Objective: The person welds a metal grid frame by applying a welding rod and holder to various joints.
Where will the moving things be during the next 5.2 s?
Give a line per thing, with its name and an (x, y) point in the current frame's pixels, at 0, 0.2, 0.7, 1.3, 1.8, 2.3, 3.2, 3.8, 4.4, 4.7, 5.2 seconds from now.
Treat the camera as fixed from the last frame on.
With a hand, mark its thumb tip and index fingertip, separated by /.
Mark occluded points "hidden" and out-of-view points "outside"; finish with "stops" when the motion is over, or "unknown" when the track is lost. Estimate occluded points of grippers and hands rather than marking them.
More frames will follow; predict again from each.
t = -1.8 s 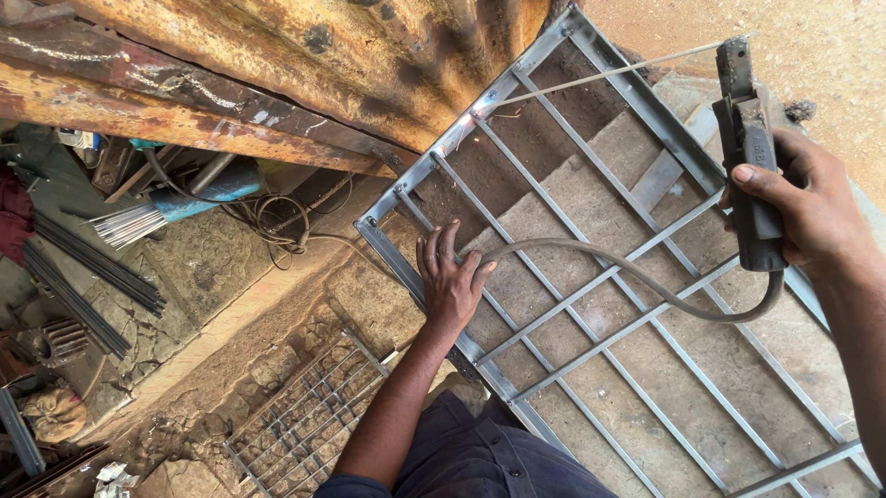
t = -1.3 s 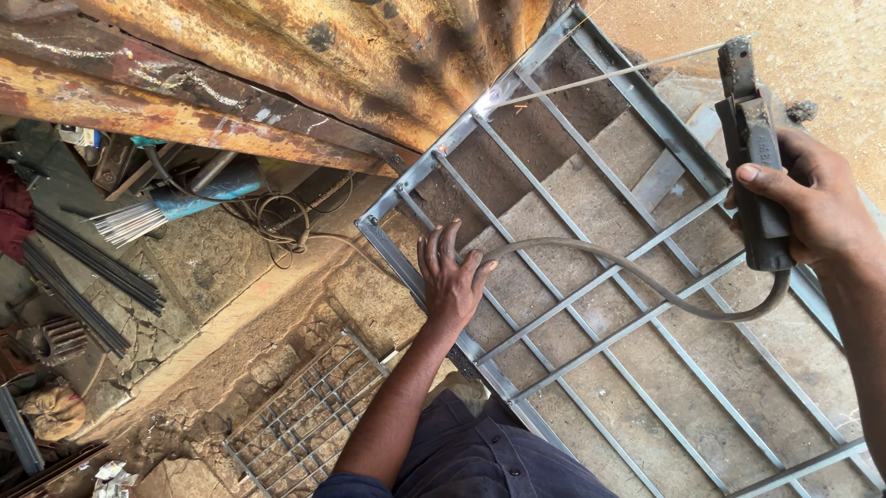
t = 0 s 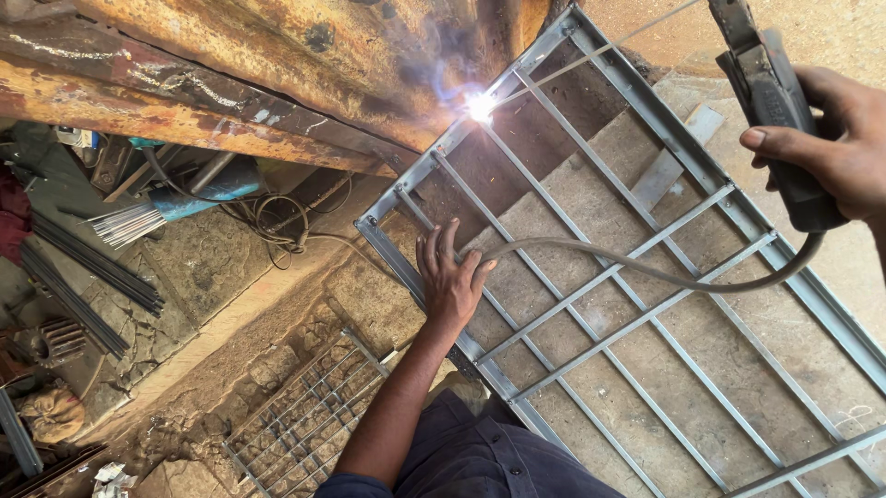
black electrode holder with clamped rod: (778, 118) (783, 110) (781, 104) (779, 102) (774, 107) (834, 119) (815, 123) (823, 110) (818, 105) (814, 104) (781, 90)
right hand: (746, 141)/(773, 83) (742, 137)/(771, 63) (739, 144)/(770, 62) (739, 136)/(770, 57) (741, 129)/(764, 61) (805, 129)/(825, 91) (795, 122)/(801, 95) (785, 120)/(815, 67) (781, 114)/(808, 68) (779, 116)/(807, 68) (749, 114)/(770, 65)

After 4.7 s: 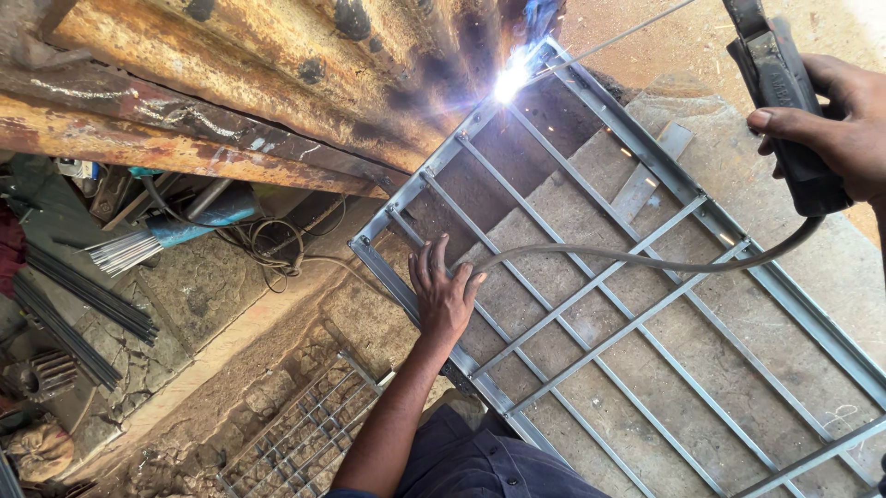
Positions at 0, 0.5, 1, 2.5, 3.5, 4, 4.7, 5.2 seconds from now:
black electrode holder with clamped rod: (786, 111) (754, 99) (725, 104) outside hidden hidden hidden outside
left hand: (481, 278)/(466, 271) (479, 275)/(463, 258) (487, 199)/(471, 162) outside outside outside (871, 247)/(875, 239) (678, 131)/(693, 116)
right hand: (754, 123)/(777, 76) (725, 123)/(742, 75) (692, 123)/(717, 71) outside outside unknown

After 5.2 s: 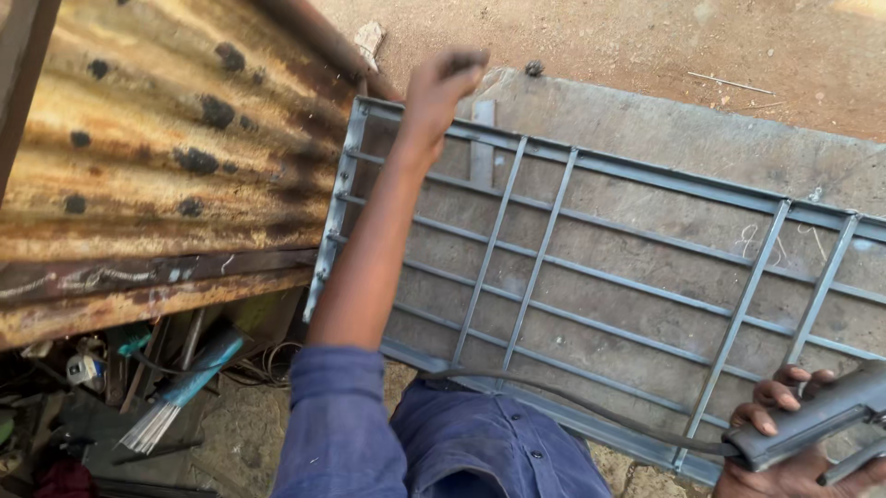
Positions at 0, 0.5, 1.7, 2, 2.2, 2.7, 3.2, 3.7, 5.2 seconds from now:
black electrode holder with clamped rod: (814, 419) (780, 439) (749, 451) (748, 450) (746, 440) (741, 440) (738, 431) (687, 406) (411, 265)
spare welding rod: (731, 83) (731, 83) (731, 83) (731, 83) hidden hidden hidden (454, 45) (201, 202)
left hand: (479, 80)/(484, 66) (418, 298)/(418, 293) (615, 158)/(615, 153) (641, 111)/(635, 111) (652, 103)/(639, 104) (688, 60)/(642, 57) outside (430, 120)/(447, 117) (84, 278)/(80, 260)
right hand: (869, 450)/(820, 402) outside/(785, 428) outside/(744, 434) (797, 496)/(743, 429) (795, 487)/(739, 423) (788, 482)/(734, 419) (787, 472)/(733, 409) (733, 441)/(673, 381) (383, 274)/(414, 251)

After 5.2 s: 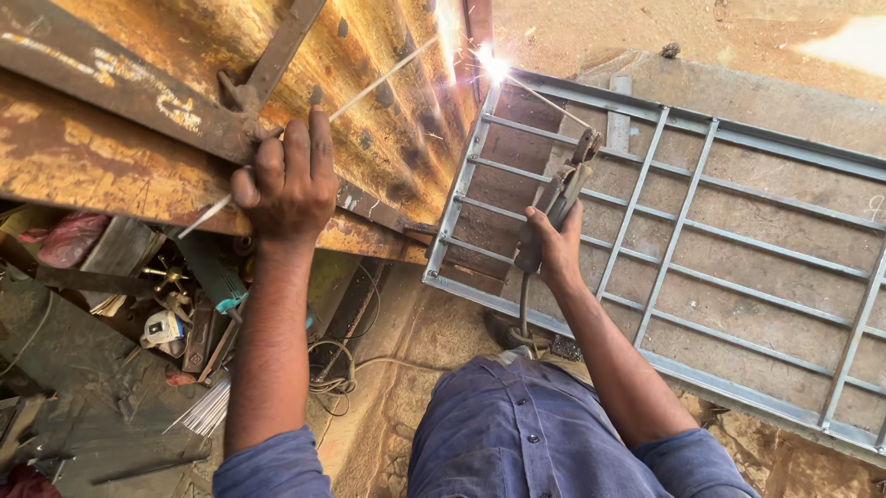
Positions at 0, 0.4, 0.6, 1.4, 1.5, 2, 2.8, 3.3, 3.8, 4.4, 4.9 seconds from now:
spare welding rod: (310, 134) (306, 134) (295, 129) (287, 119) (287, 118) (304, 130) (452, 229) (468, 241) stops
left hand: (307, 132)/(309, 111) (322, 128)/(317, 108) (307, 113)/(307, 103) (288, 105)/(290, 94) (288, 106)/(289, 94) (325, 120)/(325, 107) (435, 284)/(436, 257) (448, 294)/(453, 265) (451, 290)/(456, 264) (447, 295)/(452, 268) (445, 300)/(450, 273)
right hand: (530, 210)/(556, 195) (542, 215)/(557, 209) (544, 216)/(556, 209) (556, 216)/(573, 190) (557, 215)/(575, 187) (558, 215)/(580, 184) (562, 216)/(579, 188) (559, 216)/(573, 189) (556, 217)/(572, 191) (561, 215)/(566, 198) (557, 213)/(561, 197)

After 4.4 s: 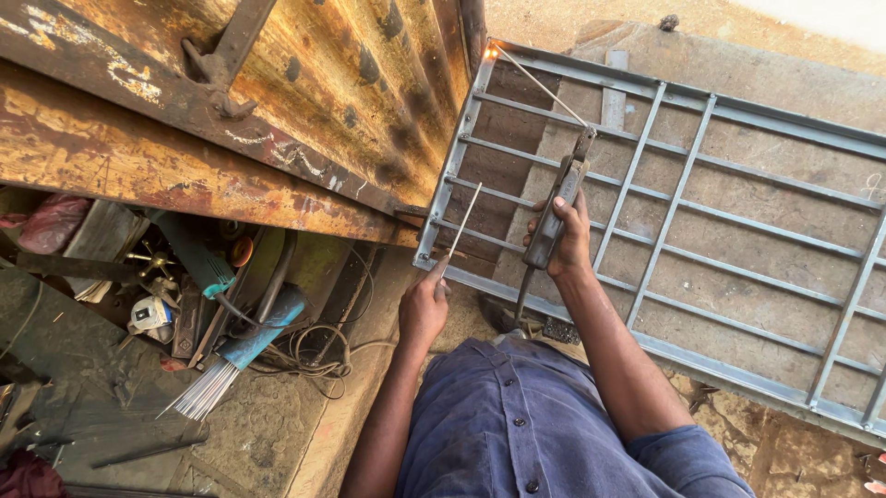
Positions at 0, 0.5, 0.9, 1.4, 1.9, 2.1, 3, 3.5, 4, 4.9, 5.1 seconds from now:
black electrode holder with clamped rod: (559, 202) (555, 202) (551, 202) (551, 203) (550, 202) (552, 202) (550, 203) (560, 216) (597, 294) (576, 355) (575, 359)
spare welding rod: (460, 231) (460, 234) (460, 233) (459, 233) (458, 233) (457, 234) (455, 239) (451, 238) (437, 234) (413, 260) (402, 266)
left hand: (441, 284)/(446, 257) (439, 289)/(444, 262) (439, 289)/(443, 261) (439, 289)/(442, 261) (438, 290)/(442, 261) (437, 290)/(441, 262) (436, 295)/(440, 265) (433, 290)/(437, 262) (418, 276)/(422, 253) (402, 305)/(400, 275) (394, 319)/(386, 294)
right hand: (556, 203)/(562, 185) (552, 201)/(557, 184) (554, 199)/(554, 188) (553, 200)/(559, 180) (553, 200)/(559, 180) (554, 203)/(558, 184) (551, 204)/(556, 186) (572, 222)/(556, 209) (624, 303)/(585, 288) (583, 367)/(574, 328) (573, 373)/(575, 333)

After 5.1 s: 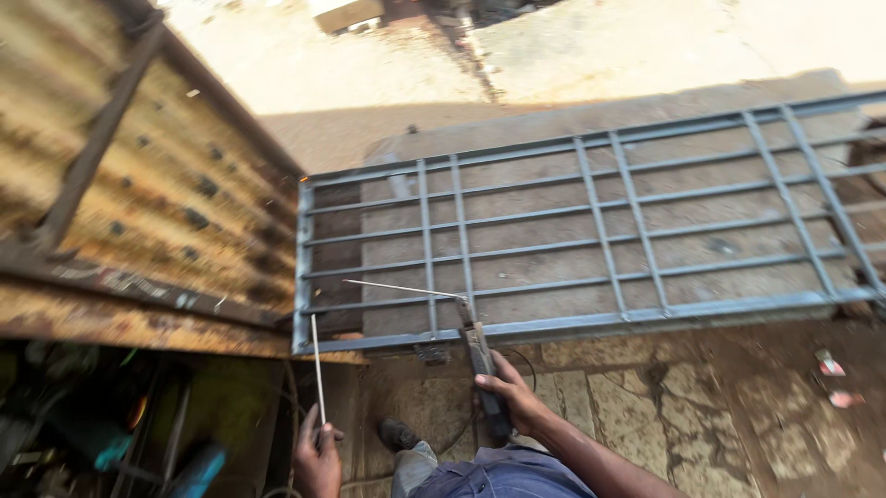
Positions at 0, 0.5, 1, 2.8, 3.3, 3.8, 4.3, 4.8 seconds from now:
black electrode holder with clamped rod: (483, 371) (481, 381) (451, 390) (435, 377) (457, 372) (434, 370) (452, 384) (457, 382)
spare welding rod: (318, 373) (321, 418) (304, 448) hidden hidden (256, 353) (278, 410) (285, 420)
left hand: (329, 424)/(316, 405) (329, 470)/(327, 466) (317, 497)/(310, 485) unknown
right hand: (480, 381)/(479, 352) (478, 407)/(481, 368) (453, 418)/(451, 379) (432, 413)/(437, 372) (454, 411)/(463, 362) (439, 410)/(445, 360) (452, 419)/(463, 368) (456, 417)/(460, 365)

